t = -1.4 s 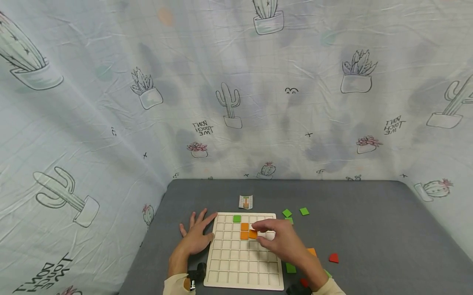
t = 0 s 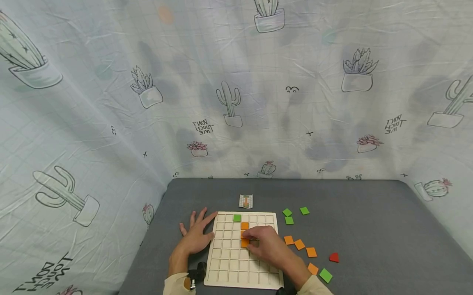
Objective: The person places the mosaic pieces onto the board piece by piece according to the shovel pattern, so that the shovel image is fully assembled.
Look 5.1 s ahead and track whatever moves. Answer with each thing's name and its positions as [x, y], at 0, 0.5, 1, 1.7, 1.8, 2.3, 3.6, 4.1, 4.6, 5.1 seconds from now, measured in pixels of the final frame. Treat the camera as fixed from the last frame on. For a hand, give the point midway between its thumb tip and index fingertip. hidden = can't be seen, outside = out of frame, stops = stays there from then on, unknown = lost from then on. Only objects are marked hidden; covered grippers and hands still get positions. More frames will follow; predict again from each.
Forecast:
right hand: [242, 244] [240, 245] [241, 244] [255, 251] [258, 252] [282, 252] [311, 250] [311, 252] stops

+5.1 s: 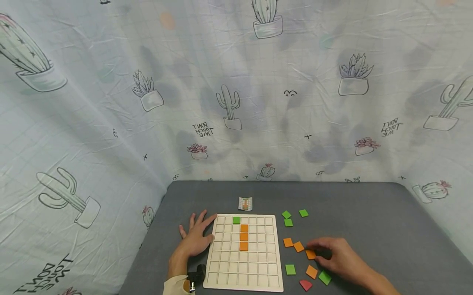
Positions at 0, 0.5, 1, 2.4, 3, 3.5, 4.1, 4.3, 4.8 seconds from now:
orange square tile: [310, 254] [309, 252] [293, 246] [256, 242] [250, 249] [246, 253] [244, 255] stops
right hand: [308, 257] [307, 255] [293, 249] [254, 244] [248, 251] [244, 254] [240, 257] stops

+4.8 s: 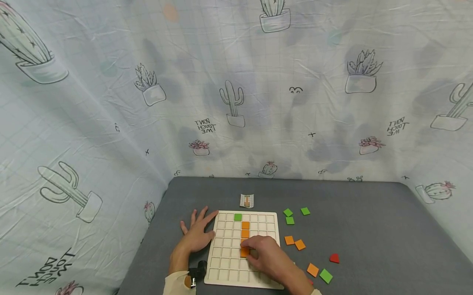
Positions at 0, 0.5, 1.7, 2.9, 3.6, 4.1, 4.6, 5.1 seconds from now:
right hand: [240, 255] [240, 256] [245, 254] [278, 260] [300, 264] [310, 262] [311, 256] [306, 250]

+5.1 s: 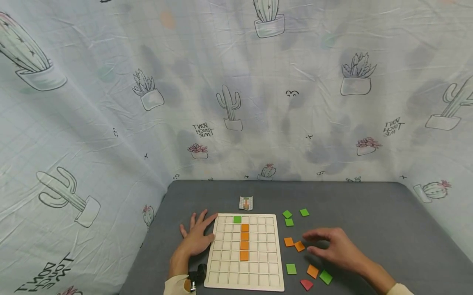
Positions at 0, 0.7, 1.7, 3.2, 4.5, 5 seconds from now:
orange square tile: [299, 246] [299, 246] [299, 245] [290, 242] [261, 247] [257, 252]
right hand: [303, 246] [297, 244] [296, 246] [288, 243] [259, 248] [254, 253]

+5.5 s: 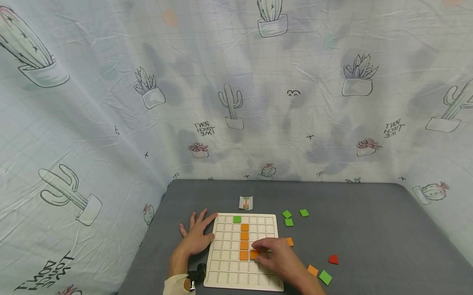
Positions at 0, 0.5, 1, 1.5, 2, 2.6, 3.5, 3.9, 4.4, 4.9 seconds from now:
green square tile: [325, 277] [325, 277] [325, 277] [325, 277] [325, 277] [325, 277] [324, 281] [325, 282] [321, 272] [307, 247]
right hand: [250, 257] [249, 258] [253, 258] [268, 262] [302, 263] [319, 272] [321, 280] [325, 282] [323, 274] [308, 250]

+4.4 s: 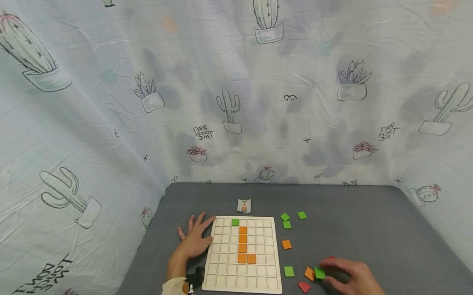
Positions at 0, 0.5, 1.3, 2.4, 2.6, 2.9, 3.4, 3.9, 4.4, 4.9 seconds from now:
green square tile: [319, 273] [305, 248] [279, 220] [249, 210] [246, 214] [245, 218] [244, 222] stops
right hand: [321, 276] [306, 251] [279, 221] [248, 210] [245, 214] [243, 218] [241, 222] [239, 222] [241, 222] [256, 224]

